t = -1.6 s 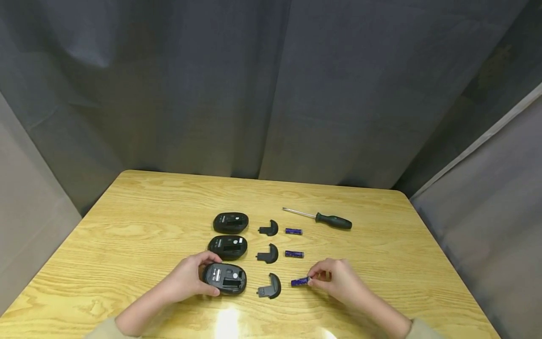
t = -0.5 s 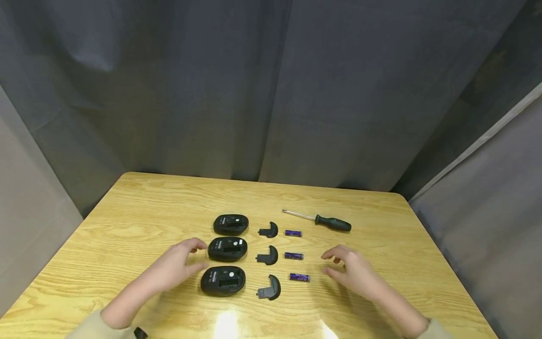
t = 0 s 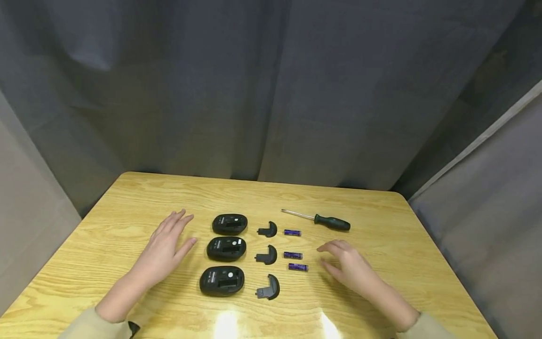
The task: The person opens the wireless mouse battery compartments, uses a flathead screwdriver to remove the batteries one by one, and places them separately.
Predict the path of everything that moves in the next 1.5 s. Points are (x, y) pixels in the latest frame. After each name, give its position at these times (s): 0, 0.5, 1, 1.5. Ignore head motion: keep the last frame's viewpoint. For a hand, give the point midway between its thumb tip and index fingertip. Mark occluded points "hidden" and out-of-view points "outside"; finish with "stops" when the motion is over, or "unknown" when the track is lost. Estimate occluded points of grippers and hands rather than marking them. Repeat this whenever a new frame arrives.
blue AA battery: (298, 266) (297, 268) (297, 285) (297, 283)
right hand: (326, 254) (310, 268) (311, 283) (309, 282)

